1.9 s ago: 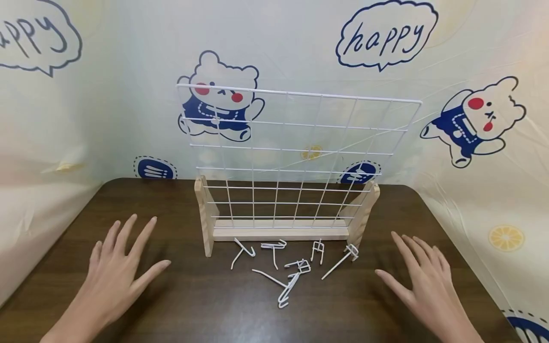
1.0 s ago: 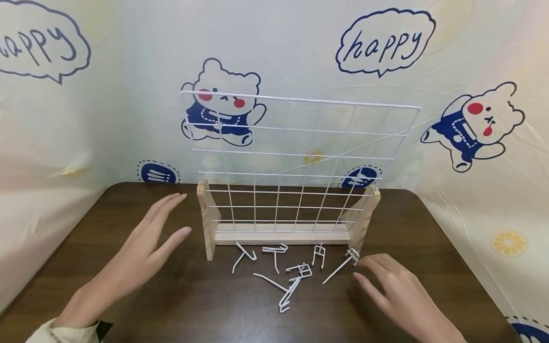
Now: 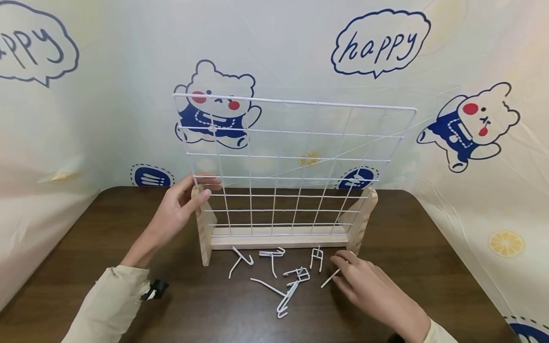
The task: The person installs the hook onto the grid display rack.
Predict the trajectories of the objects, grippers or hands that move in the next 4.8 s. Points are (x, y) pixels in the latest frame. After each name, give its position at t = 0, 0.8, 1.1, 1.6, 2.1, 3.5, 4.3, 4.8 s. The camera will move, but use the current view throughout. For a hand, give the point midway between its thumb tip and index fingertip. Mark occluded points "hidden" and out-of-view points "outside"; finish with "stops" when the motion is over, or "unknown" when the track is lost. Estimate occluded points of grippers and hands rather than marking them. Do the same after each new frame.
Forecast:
long white metal hook: (333, 275) (342, 260) (337, 266) (332, 269) (325, 280) (325, 281) (346, 278) (362, 275)

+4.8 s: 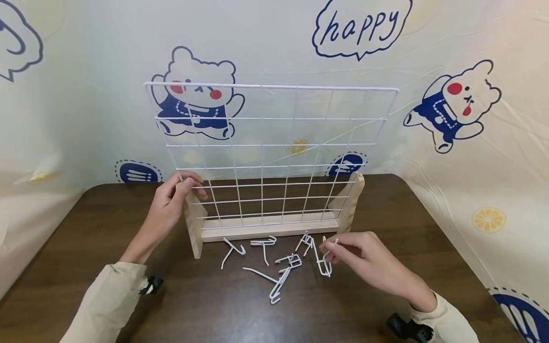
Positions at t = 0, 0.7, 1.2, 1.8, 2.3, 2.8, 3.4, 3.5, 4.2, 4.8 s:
long white metal hook: (324, 261) (335, 245) (340, 220) (349, 197) (362, 175) (372, 155) (377, 135) (377, 135) (371, 143) (371, 143)
right hand: (318, 249) (333, 234) (344, 214) (357, 198) (376, 176) (386, 154) (390, 134) (388, 134) (368, 170) (375, 187)

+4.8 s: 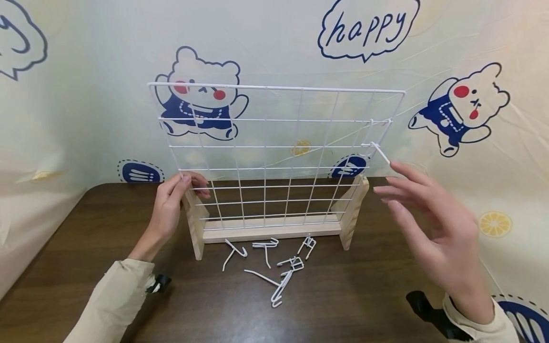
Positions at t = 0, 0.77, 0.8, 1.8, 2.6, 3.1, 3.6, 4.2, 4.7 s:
right hand: (382, 192) (325, 211) (323, 212) (297, 229) (295, 241) (298, 239) stops

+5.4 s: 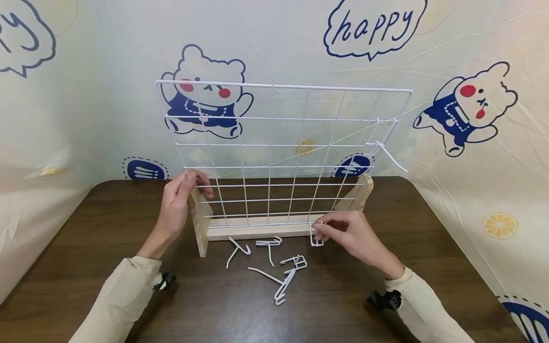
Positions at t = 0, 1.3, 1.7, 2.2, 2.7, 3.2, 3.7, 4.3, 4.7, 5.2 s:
short white metal hook: (317, 232) (327, 208) (328, 205) (326, 206) (323, 210) stops
right hand: (308, 229) (323, 211) (325, 209) (321, 210) (315, 222) (310, 231) (307, 235) (294, 250) (286, 257) (283, 262)

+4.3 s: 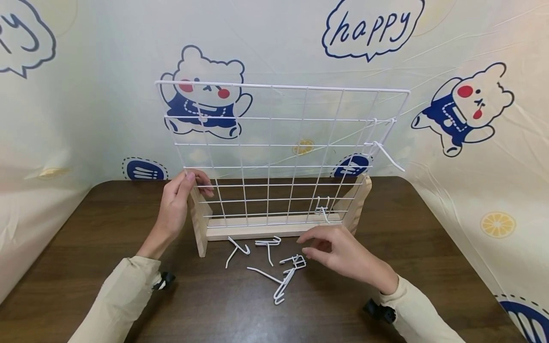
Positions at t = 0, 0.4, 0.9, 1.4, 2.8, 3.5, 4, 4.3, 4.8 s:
short white metal hook: (296, 261) (296, 261) (294, 260) (294, 260) (298, 242) (297, 211) (300, 195) stops
right hand: (293, 249) (285, 256) (282, 261) (285, 262) (290, 241) (296, 215) (295, 199) (296, 192) (292, 195)

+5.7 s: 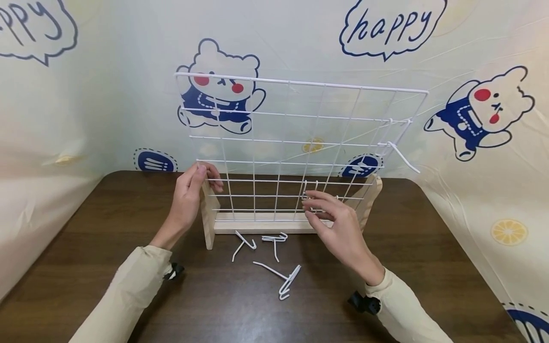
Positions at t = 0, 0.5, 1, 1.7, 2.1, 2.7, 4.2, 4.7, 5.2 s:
long white metal hook: (286, 280) (286, 280) (286, 280) (286, 280) (285, 280) (286, 282) (276, 272) stops
right hand: (297, 209) (293, 215) (279, 236) (270, 254) (267, 267) (271, 277) (265, 265) (263, 266) (262, 270)

